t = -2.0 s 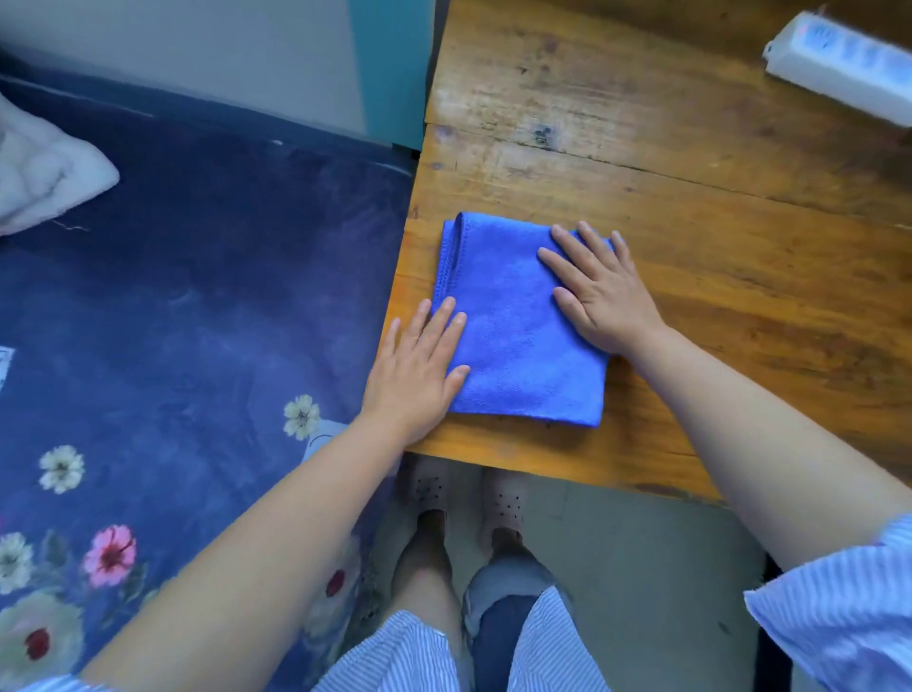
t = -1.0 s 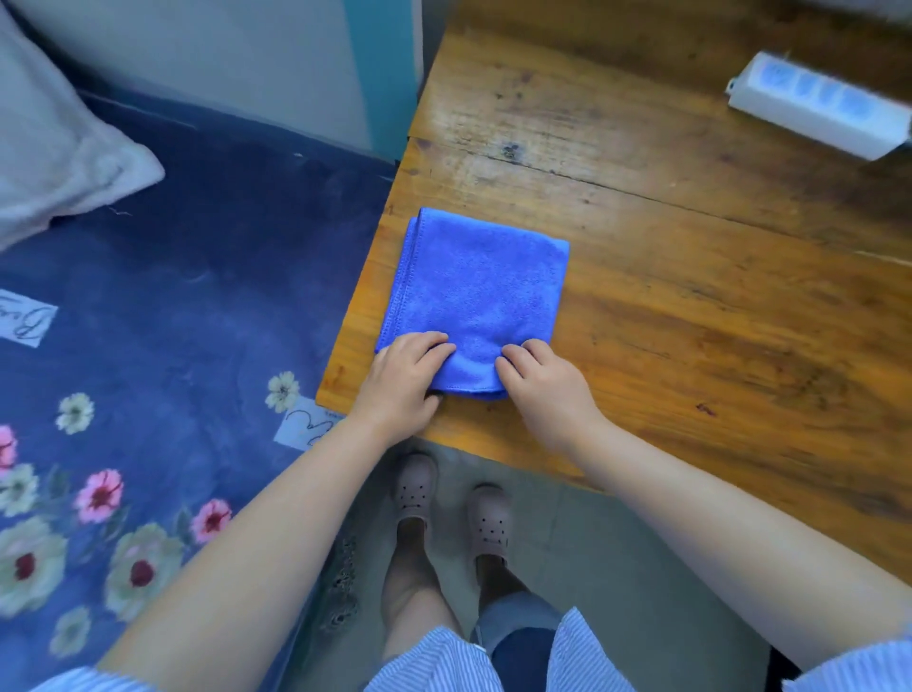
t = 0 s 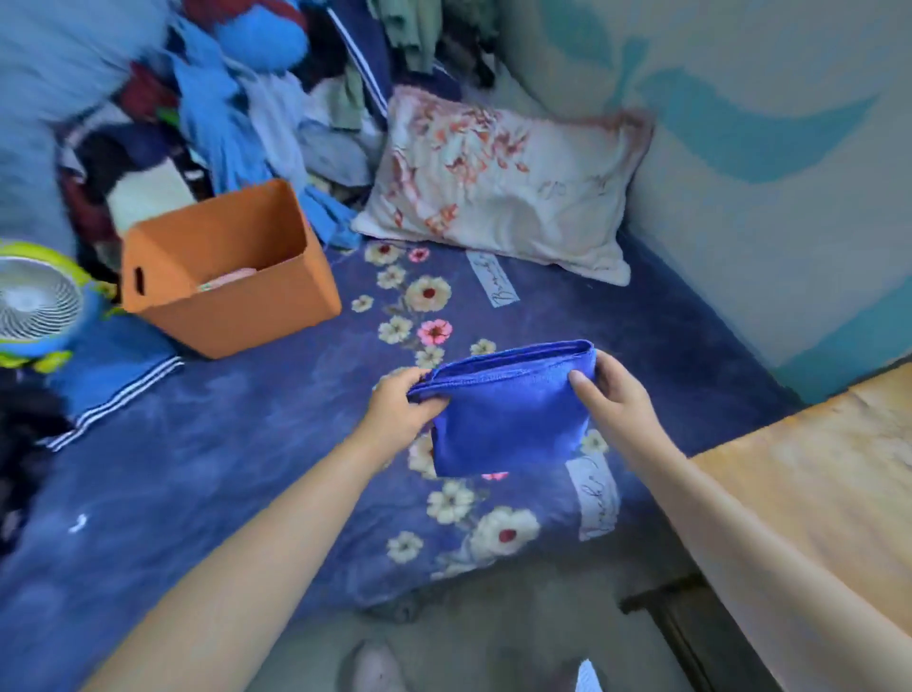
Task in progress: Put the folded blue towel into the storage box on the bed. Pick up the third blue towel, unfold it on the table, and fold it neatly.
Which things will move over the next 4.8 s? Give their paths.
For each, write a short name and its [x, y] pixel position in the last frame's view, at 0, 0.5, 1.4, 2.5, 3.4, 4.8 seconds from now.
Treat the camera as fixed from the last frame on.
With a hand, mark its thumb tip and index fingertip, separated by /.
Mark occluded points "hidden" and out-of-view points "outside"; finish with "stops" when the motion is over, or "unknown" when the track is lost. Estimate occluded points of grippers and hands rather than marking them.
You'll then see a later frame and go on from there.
blue towel: [507, 411] [89, 398] [135, 200] [273, 265] [264, 262] [264, 262]
left hand: [453, 402]/[453, 389] [62, 382]/[71, 361] [100, 183]/[99, 191] [255, 270]/[251, 269] [246, 274]/[253, 267] [197, 216]/[241, 194]
right hand: [558, 378]/[563, 355] [202, 361]/[168, 346] [199, 172]/[188, 165] [303, 241]/[315, 247] [286, 264]/[290, 253] [333, 216]/[359, 168]

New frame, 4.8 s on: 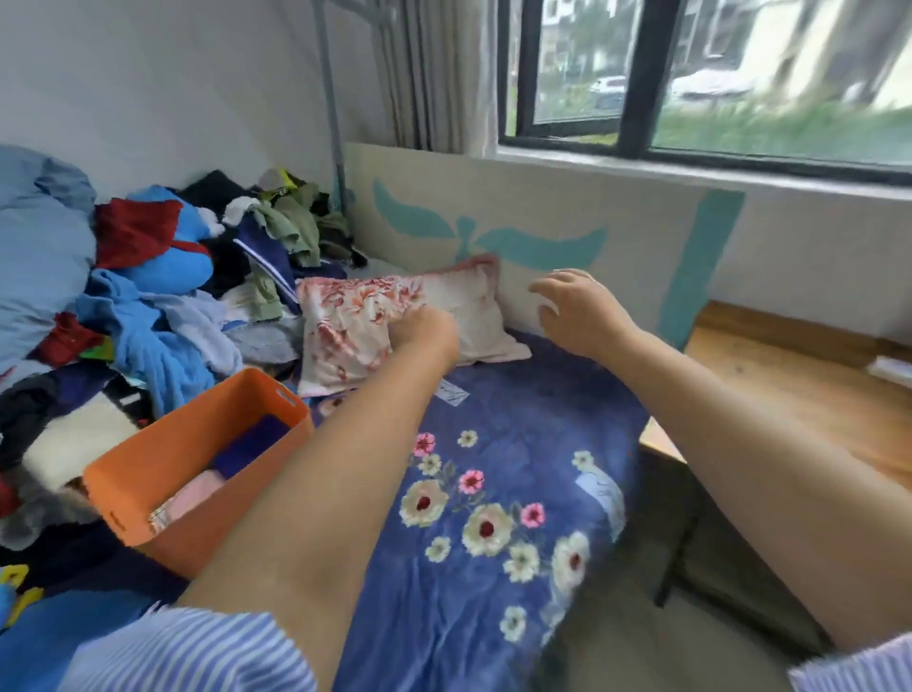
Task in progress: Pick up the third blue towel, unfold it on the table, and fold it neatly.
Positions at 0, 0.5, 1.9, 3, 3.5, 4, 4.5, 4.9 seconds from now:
left hand: [433, 341]/[431, 328] outside outside outside outside outside outside outside
right hand: [545, 304]/[530, 287] outside outside outside outside outside outside outside

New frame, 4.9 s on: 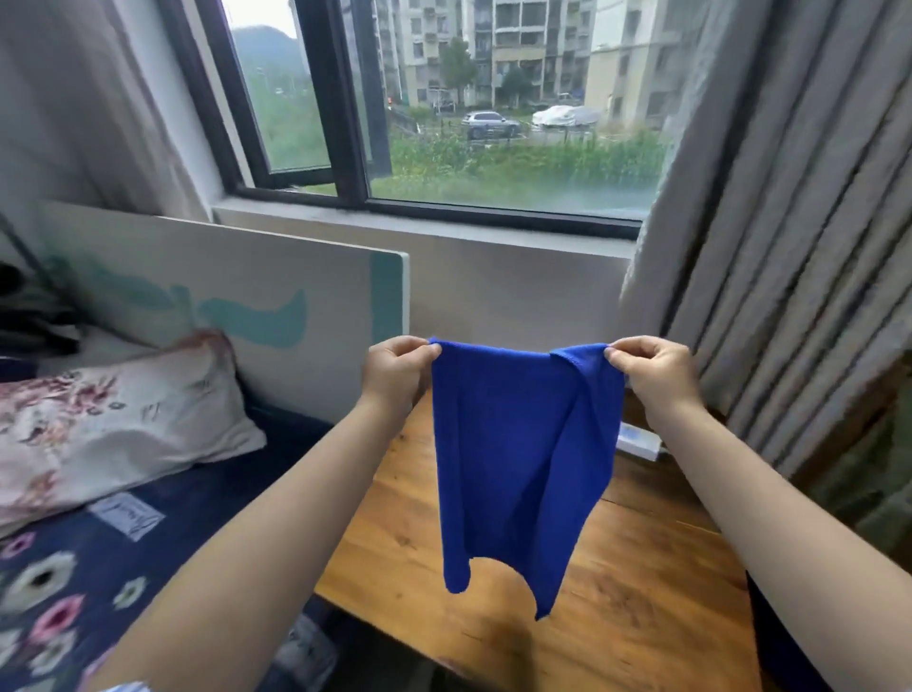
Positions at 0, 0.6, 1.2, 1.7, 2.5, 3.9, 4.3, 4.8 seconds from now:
blue towel: [520, 457] [459, 482] [465, 504] [461, 495] [491, 314] [477, 469] [466, 512] [462, 538]
left hand: [435, 348]/[439, 354] [420, 443]/[413, 435] [420, 508]/[407, 515] [411, 455]/[400, 452] [412, 233]/[415, 236] [363, 496]/[359, 498] [333, 533]/[328, 536] [402, 486]/[398, 485]
right hand: [605, 351]/[601, 356] [524, 452]/[517, 455] [495, 558]/[510, 537] [537, 484]/[537, 484] [585, 251]/[574, 250] [528, 559]/[536, 565] [531, 615]/[522, 609] [509, 533]/[513, 541]

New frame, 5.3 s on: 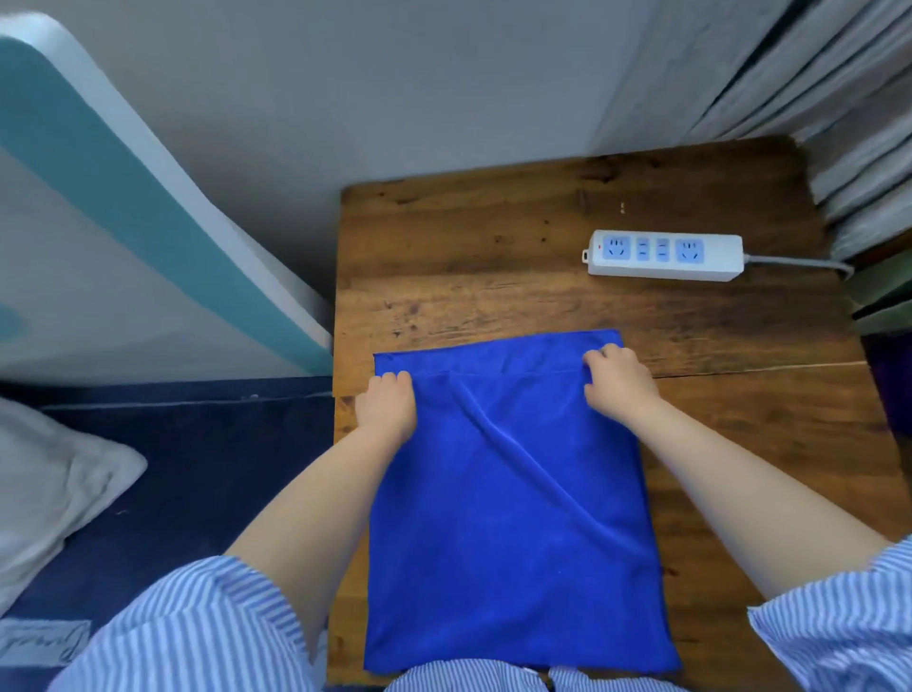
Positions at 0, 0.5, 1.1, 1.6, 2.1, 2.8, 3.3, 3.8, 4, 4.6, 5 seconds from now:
blue towel: [516, 502] [517, 489] [509, 479] [500, 493] [483, 448] [383, 427] [416, 374] [445, 392] [466, 461] [475, 494] [478, 544]
left hand: [393, 400]/[398, 383] [399, 367]/[400, 374] [396, 354]/[393, 357] [367, 356]/[357, 361] [291, 264]/[304, 256] outside outside/[11, 78] [241, 424]/[249, 413] [311, 540]/[314, 529] [340, 622]/[336, 636] [319, 599]/[311, 607]
right hand: [594, 376]/[590, 364] [611, 346]/[614, 352] [604, 343]/[600, 348] [619, 340]/[634, 342] [692, 229]/[669, 222] outside outside [680, 393]/[668, 390] [650, 520]/[658, 545] [632, 623]/[637, 636] [632, 607]/[640, 609]

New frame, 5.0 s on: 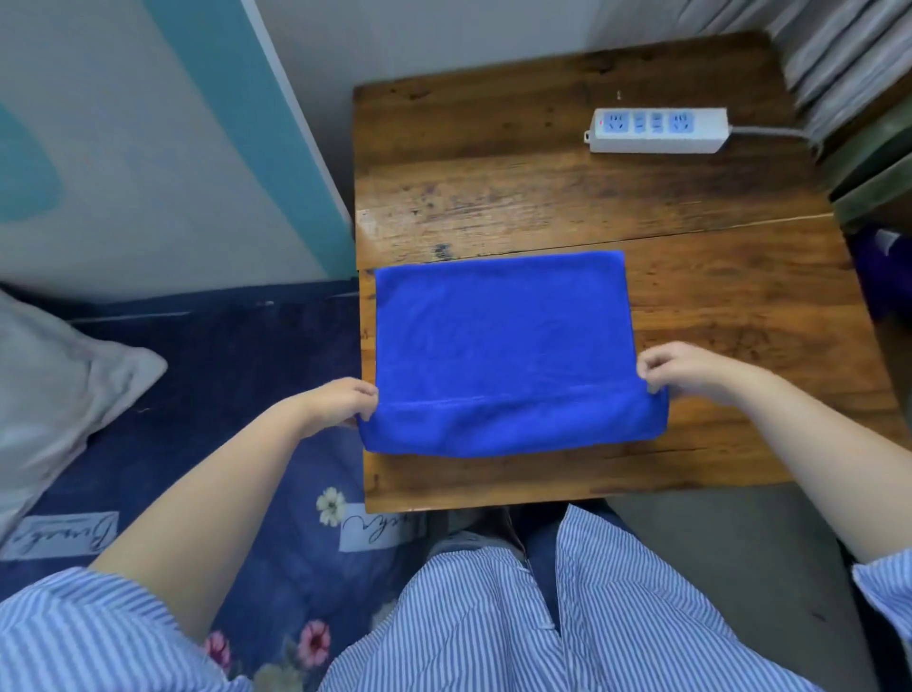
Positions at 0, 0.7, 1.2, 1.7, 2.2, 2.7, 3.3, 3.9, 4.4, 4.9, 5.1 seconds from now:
blue towel: [507, 357] [505, 316] [504, 320] [503, 319] [503, 319] [503, 319] [503, 319] [521, 305] [469, 302] [446, 302] [443, 305]
left hand: [365, 415]/[362, 407] [376, 276]/[373, 270] [374, 273]/[360, 259] [473, 278]/[457, 253] [452, 321]/[437, 293] [448, 377]/[424, 359] [514, 314]/[497, 277] [526, 297]/[506, 262] [430, 325]/[417, 303] [385, 377]/[388, 373] [374, 378]/[381, 375]
right hand: [644, 394]/[653, 383] [623, 251]/[622, 243] [625, 253]/[630, 230] [506, 286]/[503, 266] [554, 312]/[566, 287] [598, 385]/[615, 352] [607, 343]/[635, 326] [619, 303]/[629, 295] [497, 273]/[500, 282] [405, 322]/[416, 333] [395, 327]/[409, 329]

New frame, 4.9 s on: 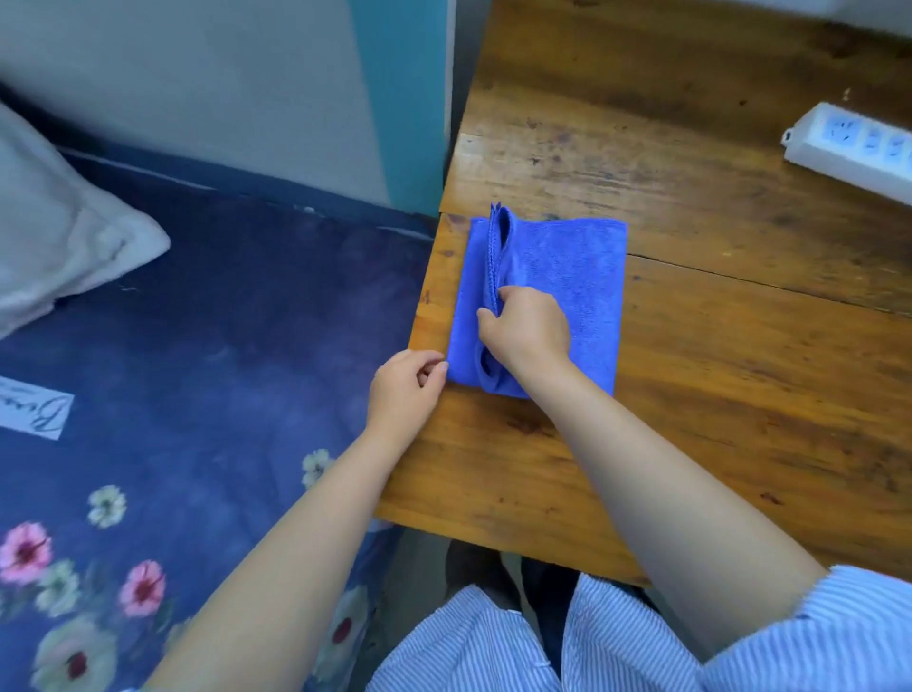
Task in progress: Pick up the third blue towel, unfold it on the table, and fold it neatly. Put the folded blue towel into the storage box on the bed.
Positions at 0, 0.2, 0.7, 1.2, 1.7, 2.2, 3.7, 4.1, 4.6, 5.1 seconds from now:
blue towel: [549, 297] [543, 299] [540, 308] [540, 308] [540, 308] [540, 308] [310, 655] outside outside outside
left hand: [437, 362]/[441, 356] [425, 360]/[432, 356] [475, 353]/[469, 337] [461, 340]/[450, 297] [530, 270]/[525, 220] [540, 385]/[533, 343] outside unknown
right hand: [490, 305]/[502, 326] [471, 305]/[496, 318] [556, 290]/[542, 274] [593, 285]/[612, 240] [555, 377]/[574, 332] [586, 406]/[587, 384] [418, 671]/[367, 650] outside unknown

